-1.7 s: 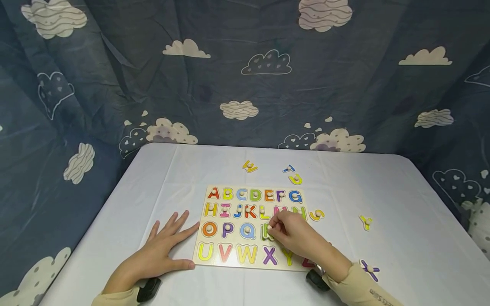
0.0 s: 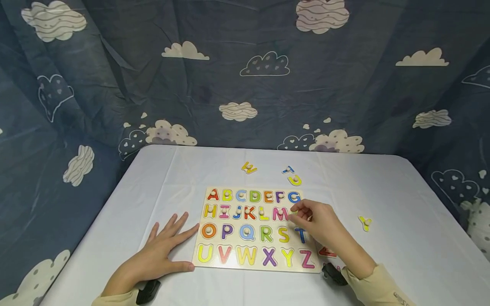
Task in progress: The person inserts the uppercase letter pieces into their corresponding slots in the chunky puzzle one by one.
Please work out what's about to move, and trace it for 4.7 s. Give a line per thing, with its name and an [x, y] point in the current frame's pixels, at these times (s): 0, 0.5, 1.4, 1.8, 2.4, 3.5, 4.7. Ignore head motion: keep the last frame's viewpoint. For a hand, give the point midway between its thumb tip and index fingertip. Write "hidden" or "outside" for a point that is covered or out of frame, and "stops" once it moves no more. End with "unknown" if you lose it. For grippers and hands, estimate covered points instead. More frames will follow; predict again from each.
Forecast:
yellow-orange letter S piece: [316, 216] [316, 216] [316, 216] [321, 215] [322, 215] [291, 231] [283, 234]
right hand: [297, 215] [323, 211] [324, 216] [329, 215] [329, 217] [299, 232] [291, 235]

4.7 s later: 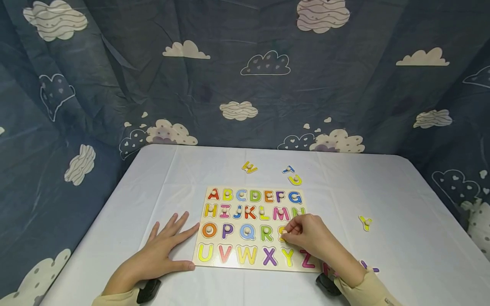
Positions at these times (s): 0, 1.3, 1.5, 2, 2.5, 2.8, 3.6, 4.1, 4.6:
blue letter T piece: [289, 169] [290, 170] [288, 171] [288, 171] [285, 170] [287, 169] [308, 175] [309, 198] [306, 228]
right hand: [291, 235] [301, 167] [299, 169] [296, 172] [292, 172] [295, 169] [315, 180] [317, 201] [313, 231]

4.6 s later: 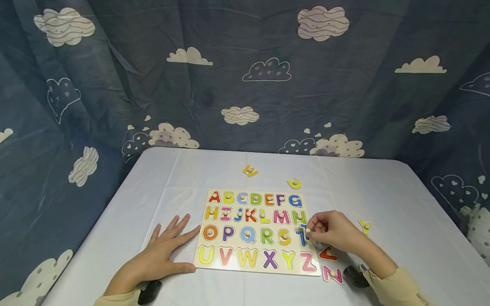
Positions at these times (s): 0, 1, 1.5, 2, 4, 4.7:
right hand: [313, 234] [309, 238] [309, 239] [308, 238] [301, 183] [301, 183]

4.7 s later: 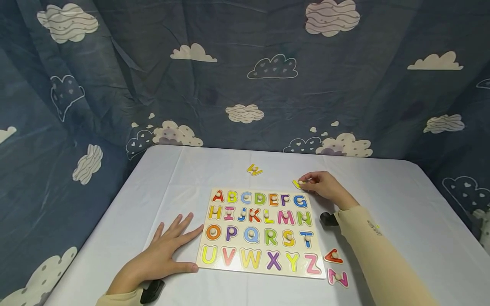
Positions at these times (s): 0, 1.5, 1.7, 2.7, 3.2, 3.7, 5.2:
yellow letter U piece: [299, 184] [307, 188] [308, 189] [288, 207] [257, 224] [233, 237] [206, 254]
right hand: [306, 183] [314, 187] [316, 188] [296, 208] [266, 225] [242, 237] [217, 256]

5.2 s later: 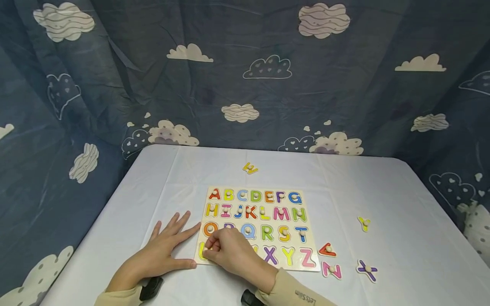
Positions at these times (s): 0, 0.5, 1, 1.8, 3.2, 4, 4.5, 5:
right hand: [214, 252] [215, 252] [216, 252] [247, 226] [333, 247] [335, 250] [338, 245] [338, 246]

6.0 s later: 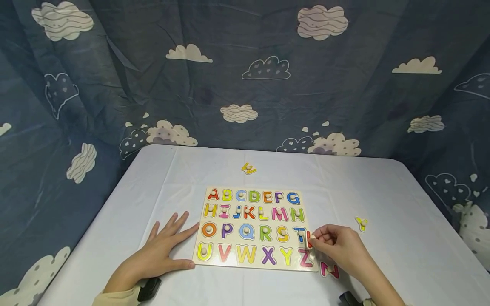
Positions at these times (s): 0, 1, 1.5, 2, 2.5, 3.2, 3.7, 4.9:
red letter V piece: [312, 240] [237, 248] [224, 251] stops
right hand: [317, 239] [245, 247] [232, 251] [230, 251] [251, 240] [330, 219] [285, 180] [256, 170]

